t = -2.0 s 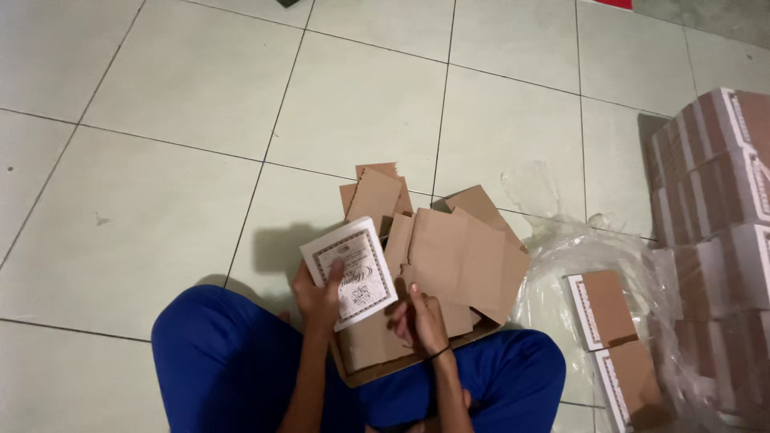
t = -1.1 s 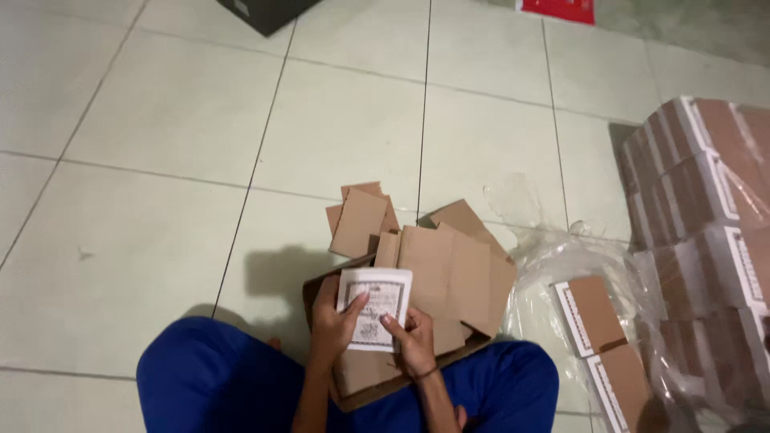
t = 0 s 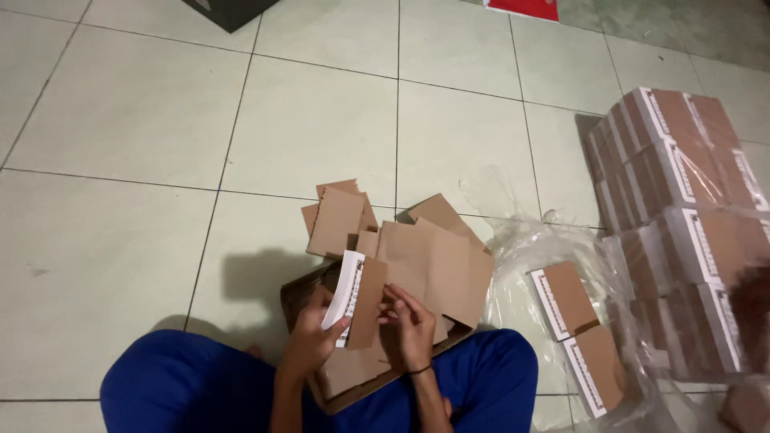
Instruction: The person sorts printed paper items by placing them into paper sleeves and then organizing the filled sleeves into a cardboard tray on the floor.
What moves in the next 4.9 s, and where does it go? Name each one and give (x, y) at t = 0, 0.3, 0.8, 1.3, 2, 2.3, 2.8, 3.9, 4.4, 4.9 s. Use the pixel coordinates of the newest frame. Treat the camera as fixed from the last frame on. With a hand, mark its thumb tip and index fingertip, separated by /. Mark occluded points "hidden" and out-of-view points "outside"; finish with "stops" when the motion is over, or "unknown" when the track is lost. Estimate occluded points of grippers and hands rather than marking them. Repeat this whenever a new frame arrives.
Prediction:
white printed booklet with ornate border: (350, 298) (364, 297) (349, 316) (359, 321) (355, 318) (353, 318) (349, 314) (340, 310) (339, 311) (333, 308)
brown paper sleeve sheet: (368, 303) (384, 294) (371, 313) (401, 323) (402, 324) (406, 322) (401, 315) (396, 310) (401, 308) (396, 302)
left hand: (349, 324)/(338, 317) (362, 325)/(351, 317) (347, 303)/(346, 304) (352, 303)/(350, 297) (350, 300)/(344, 295) (349, 300)/(345, 294) (346, 301)/(336, 294) (335, 297)/(328, 290) (333, 295)/(327, 292) (326, 295)/(318, 290)
right hand: (399, 307)/(393, 293) (375, 314)/(393, 294) (379, 326)/(377, 296) (403, 305)/(401, 304) (410, 303)/(403, 301) (412, 301)/(407, 302) (397, 306)/(395, 299) (386, 319)/(386, 315) (397, 306)/(391, 308) (382, 319)/(386, 318)

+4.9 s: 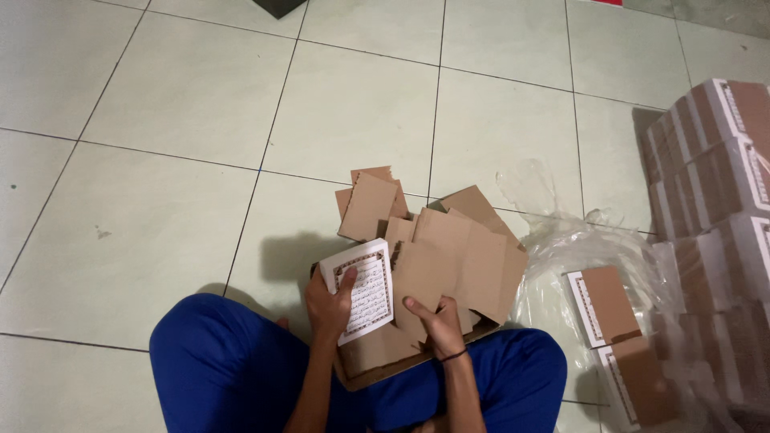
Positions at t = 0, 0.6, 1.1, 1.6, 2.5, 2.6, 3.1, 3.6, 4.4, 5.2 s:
white printed booklet with ornate border: (359, 291) (356, 290) (353, 287) (355, 287) (349, 283) (348, 282) (346, 279) (350, 281) (351, 281) (346, 295)
brown paper sleeve sheet: (421, 290) (425, 288) (422, 282) (424, 277) (424, 270) (426, 270) (421, 265) (422, 265) (435, 260) (453, 264)
left hand: (353, 277)/(345, 273) (349, 272)/(341, 273) (345, 273)/(338, 272) (344, 274)/(337, 270) (340, 272)/(330, 271) (337, 272)/(327, 271) (334, 271)/(324, 268) (340, 273)/(329, 270) (341, 275)/(331, 272) (294, 261)/(285, 270)
right hand: (406, 306)/(410, 306) (417, 289)/(413, 299) (414, 299)/(410, 303) (418, 296)/(413, 295) (414, 295)/(412, 304) (416, 294)/(413, 301) (405, 299)/(409, 301) (404, 293)/(400, 301) (419, 294)/(418, 299) (437, 294)/(442, 301)

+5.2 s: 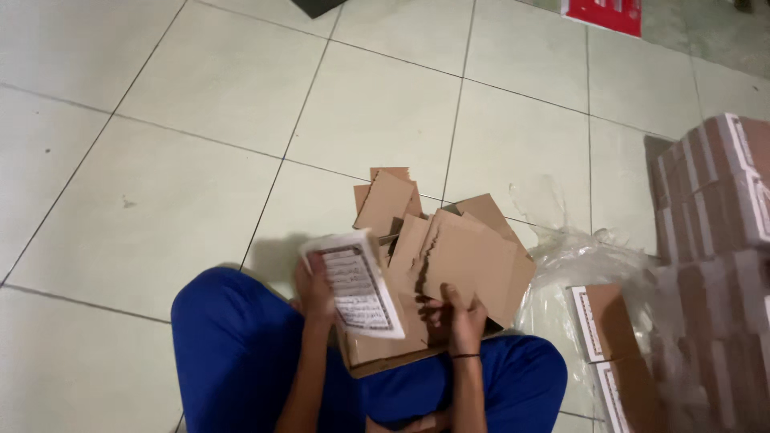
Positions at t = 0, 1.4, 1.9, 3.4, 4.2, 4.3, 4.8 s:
white printed booklet with ornate border: (356, 285) (389, 318) (393, 315) (407, 287) (391, 302) (391, 302) (415, 286)
left hand: (311, 246)/(299, 255) (374, 263)/(373, 290) (373, 261)/(380, 284) (419, 295)/(419, 283) (378, 277)/(374, 274) (364, 268)/(355, 276) (441, 328)/(436, 289)
right hand: (445, 291)/(449, 299) (422, 326)/(440, 302) (427, 316)/(432, 310) (421, 315)/(435, 305) (403, 319)/(413, 309) (406, 318)/(422, 303) (438, 321)/(453, 306)

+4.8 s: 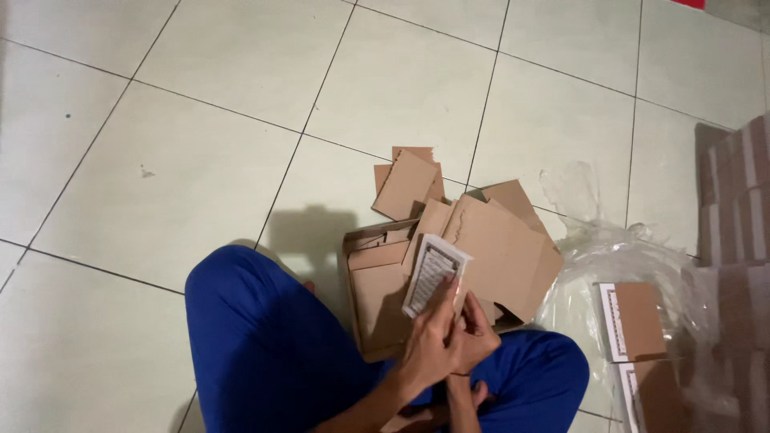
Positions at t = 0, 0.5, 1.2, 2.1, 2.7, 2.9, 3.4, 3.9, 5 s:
white printed booklet with ornate border: (434, 278) (406, 275) (426, 296) (432, 291) (427, 290) stops
left hand: (461, 326)/(458, 285) (393, 280)/(383, 256) (400, 274)/(402, 277) (409, 272)/(413, 269) (400, 265)/(402, 257) (399, 264)/(401, 257) (397, 265)/(392, 247) (399, 260)/(397, 260) (396, 261)/(396, 259)
right hand: (455, 314)/(472, 300) (386, 328)/(390, 308) (451, 299)/(446, 289) (460, 300)/(457, 289) (455, 299)/(451, 296) (454, 298)/(450, 297) stops

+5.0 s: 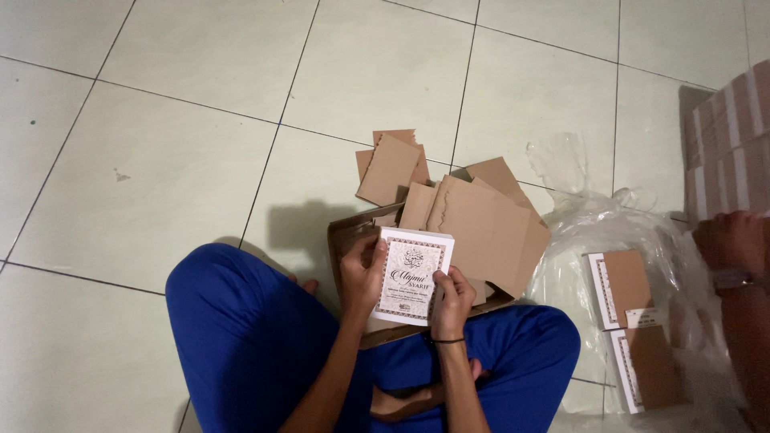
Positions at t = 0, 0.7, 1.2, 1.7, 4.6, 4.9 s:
white printed booklet with ornate border: (411, 277) (410, 280) (412, 278) (424, 278) outside outside
left hand: (382, 246)/(383, 244) (384, 245)/(380, 247) (385, 247)/(381, 247) (384, 252)/(387, 247) outside outside
right hand: (438, 279)/(435, 276) (438, 280)/(435, 277) (441, 280)/(438, 278) (454, 278)/(450, 275) unknown

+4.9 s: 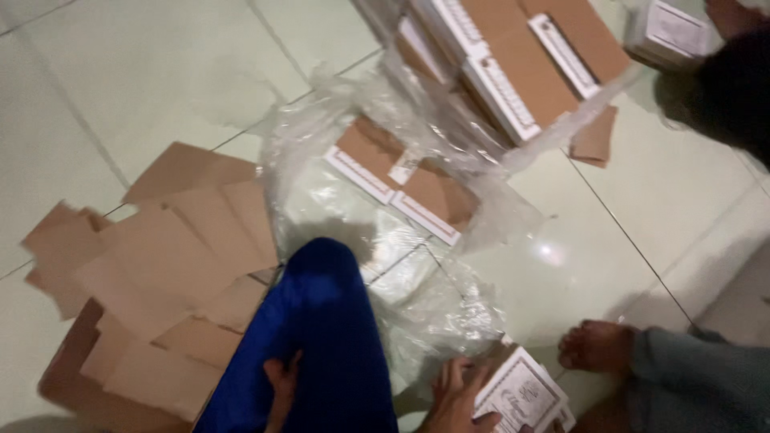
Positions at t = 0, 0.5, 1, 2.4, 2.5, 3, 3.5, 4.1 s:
white printed booklet with ornate border: (517, 392) (513, 393) (540, 357) hidden hidden hidden hidden hidden
white booklet with brown paper cover: (372, 160) (372, 160) (372, 160) (373, 159) (371, 159) (345, 162) (153, 320) (151, 330)
left hand: (495, 427)/(493, 366) outside/(499, 407) (518, 388)/(499, 354) (190, 294)/(191, 280) (187, 293)/(184, 280) (185, 298)/(184, 287) (79, 381)/(55, 359) (90, 360)/(96, 350)
right hand: (571, 362)/(566, 361) (571, 361)/(565, 357) (546, 402)/(528, 393) (357, 182)/(386, 131) (354, 186)/(388, 135) (339, 181)/(354, 170) (153, 314)/(178, 261) (173, 351)/(159, 295)

